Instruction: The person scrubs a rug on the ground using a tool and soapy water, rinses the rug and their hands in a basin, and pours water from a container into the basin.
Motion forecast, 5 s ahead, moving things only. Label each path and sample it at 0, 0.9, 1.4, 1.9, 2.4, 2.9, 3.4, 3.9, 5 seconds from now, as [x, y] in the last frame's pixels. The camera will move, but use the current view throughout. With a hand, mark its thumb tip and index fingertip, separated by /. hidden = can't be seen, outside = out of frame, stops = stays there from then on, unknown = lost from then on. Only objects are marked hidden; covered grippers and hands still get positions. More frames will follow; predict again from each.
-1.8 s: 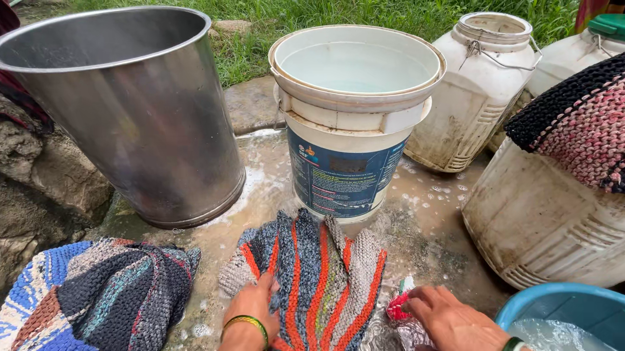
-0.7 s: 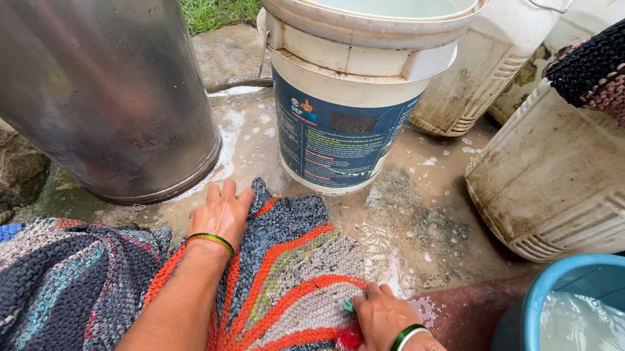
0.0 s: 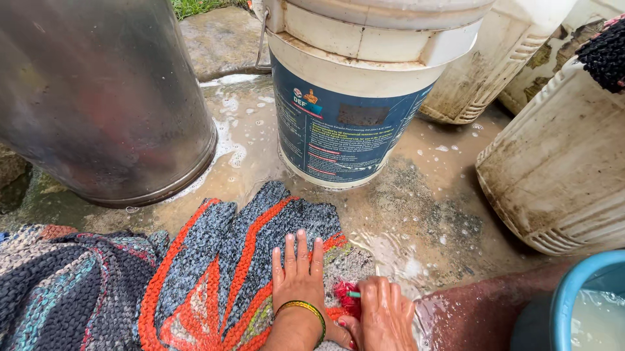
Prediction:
orange, blue and grey knitted rug: [249, 278] [258, 285] [264, 294] [265, 292] [265, 290] [268, 291] [263, 291] [257, 288] [257, 282]
red and white scrub brush with green handle: [350, 299] [353, 247] [351, 240] [355, 245] [352, 248] [352, 253] [337, 244] [319, 224] [315, 206]
left hand: [337, 343]/[314, 239] [350, 348]/[315, 237] [351, 350]/[316, 237] outside/[316, 237] outside/[317, 238] outside/[316, 238] [341, 347]/[311, 237] outside/[293, 239] [315, 345]/[295, 240]
right hand: [343, 311]/[357, 276] [346, 253]/[364, 251] [347, 250]/[364, 250] [355, 252]/[366, 249] [353, 259]/[365, 257] [348, 261]/[363, 258] [337, 257]/[350, 253] [317, 231]/[330, 230] [313, 210]/[325, 212]

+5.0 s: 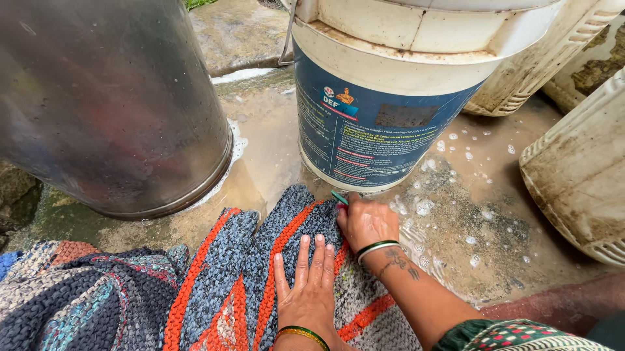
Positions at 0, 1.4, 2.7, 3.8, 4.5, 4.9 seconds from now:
orange, blue and grey knitted rug: [283, 288] [285, 285] [286, 302] [291, 298] [296, 290] [291, 295]
red and white scrub brush with green handle: [342, 207] [382, 303] [348, 210] [382, 239] [389, 232] [408, 280]
left hand: outside/[322, 243] outside/[325, 246] outside/[270, 255] outside/[269, 250] stops
right hand: [340, 210]/[353, 212] [378, 299]/[390, 295] [342, 218]/[356, 221] [377, 247]/[391, 255] [381, 241]/[395, 244] [400, 287]/[416, 292]

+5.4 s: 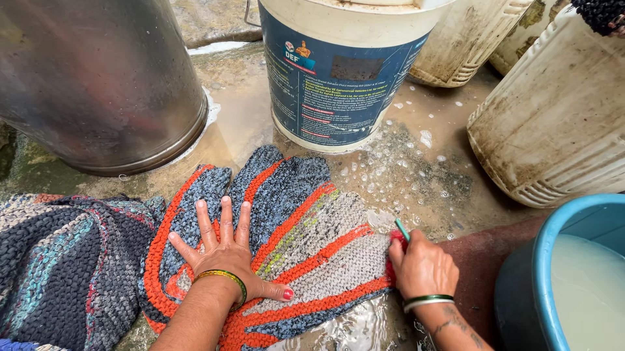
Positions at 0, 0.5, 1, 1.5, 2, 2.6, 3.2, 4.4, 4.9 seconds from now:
orange, blue and grey knitted rug: [264, 253] [263, 246] [260, 238] [257, 248] [259, 280] [260, 269] [265, 265] stops
red and white scrub brush with green handle: [399, 241] [340, 214] [312, 182] [353, 226] [381, 277] [341, 281] [339, 286] [368, 300] [340, 271]
left hand: [290, 304]/[244, 207] [291, 305]/[246, 207] [259, 286]/[247, 215] [249, 291]/[263, 225] [329, 328]/[306, 227] [328, 337]/[305, 223] [331, 336]/[307, 223] [334, 335]/[308, 222] [334, 331]/[306, 222]
right hand: [389, 246]/[405, 254] [337, 222]/[351, 224] [312, 190]/[324, 196] [348, 228]/[365, 226] [372, 275]/[391, 272] [337, 279]/[346, 271] [333, 286]/[344, 277] [362, 295]/[372, 286] [345, 266]/[357, 265]

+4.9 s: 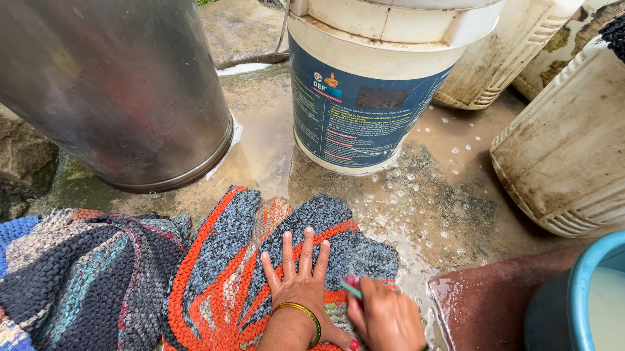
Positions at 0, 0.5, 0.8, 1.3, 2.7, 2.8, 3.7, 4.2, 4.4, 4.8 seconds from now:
orange, blue and grey knitted rug: [278, 281] [287, 286] [299, 282] [330, 310] outside outside [579, 309] outside outside [587, 301]
red and white scrub brush with green handle: [353, 290] [372, 229] [444, 223] [452, 253] stops
left hand: outside/[319, 239] [351, 344]/[320, 243] [289, 265]/[260, 228] [383, 212]/[361, 216] outside outside [576, 312]/[559, 278] outside outside outside/[605, 289]
right hand: [358, 285]/[370, 284] [369, 225]/[389, 227] [426, 241]/[460, 223] [395, 338]/[420, 212] outside outside outside/[613, 329] outside outside outside/[591, 298]

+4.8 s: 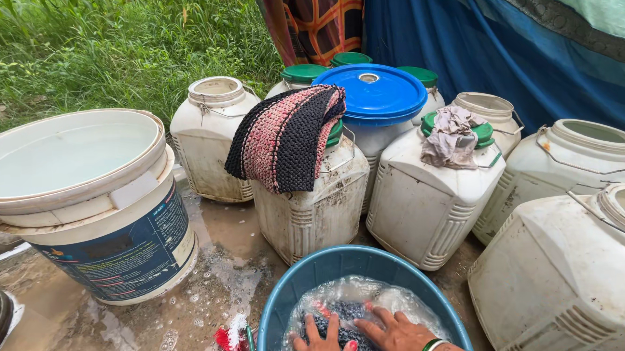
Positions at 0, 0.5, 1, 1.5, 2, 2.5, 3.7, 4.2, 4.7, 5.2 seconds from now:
orange, blue and grey knitted rug: [344, 324] [355, 335] [370, 327] [375, 328] outside [361, 332] outside [365, 350] [174, 204] outside
left hand: [359, 338]/[343, 311] [355, 342]/[330, 315] [372, 307]/[347, 273] [383, 349]/[379, 303] outside/[347, 313] outside/[339, 303] [351, 333]/[325, 335] [337, 306]/[312, 325] outside/[50, 5] outside
right hand: outside/[359, 316] [387, 350]/[372, 324] [414, 317]/[413, 295] [401, 337]/[375, 295] outside/[365, 322] [393, 330]/[390, 291] [395, 347]/[376, 316] [404, 318]/[368, 297] [250, 18]/outside outside/[90, 307]

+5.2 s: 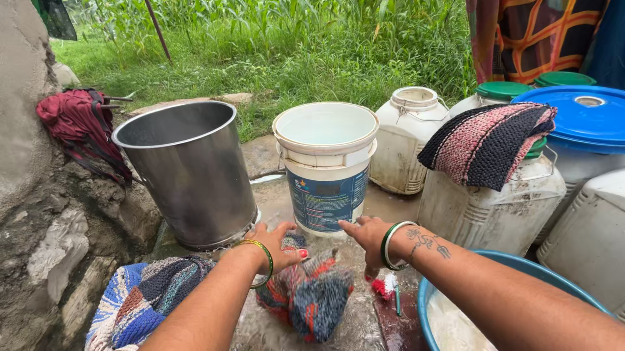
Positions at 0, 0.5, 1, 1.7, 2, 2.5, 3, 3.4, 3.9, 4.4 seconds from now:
orange, blue and grey knitted rug: [308, 292] [313, 291] [305, 286] [292, 286] [278, 280] [283, 288] [272, 284] [283, 280] stops
red and white scrub brush with green handle: [386, 288] [386, 288] [375, 288] [360, 288] [320, 301] [319, 282] [318, 265] [317, 290] [308, 300] [312, 315]
left hand: [302, 253]/[290, 225] [314, 256]/[290, 239] [275, 256]/[269, 242] [289, 246]/[279, 233] [289, 253]/[283, 226] [258, 300]/[273, 289] [296, 315]/[293, 254] [287, 309]/[299, 261] [291, 296]/[300, 250] [288, 313]/[299, 260]
right hand: [363, 272]/[336, 217] [369, 299]/[375, 272] [387, 301]/[392, 274] [356, 301]/[362, 285] [326, 304]/[306, 283] [400, 342]/[403, 340] [311, 283]/[327, 245] [311, 305]/[314, 296] [311, 283]/[316, 273] [311, 302]/[313, 292]

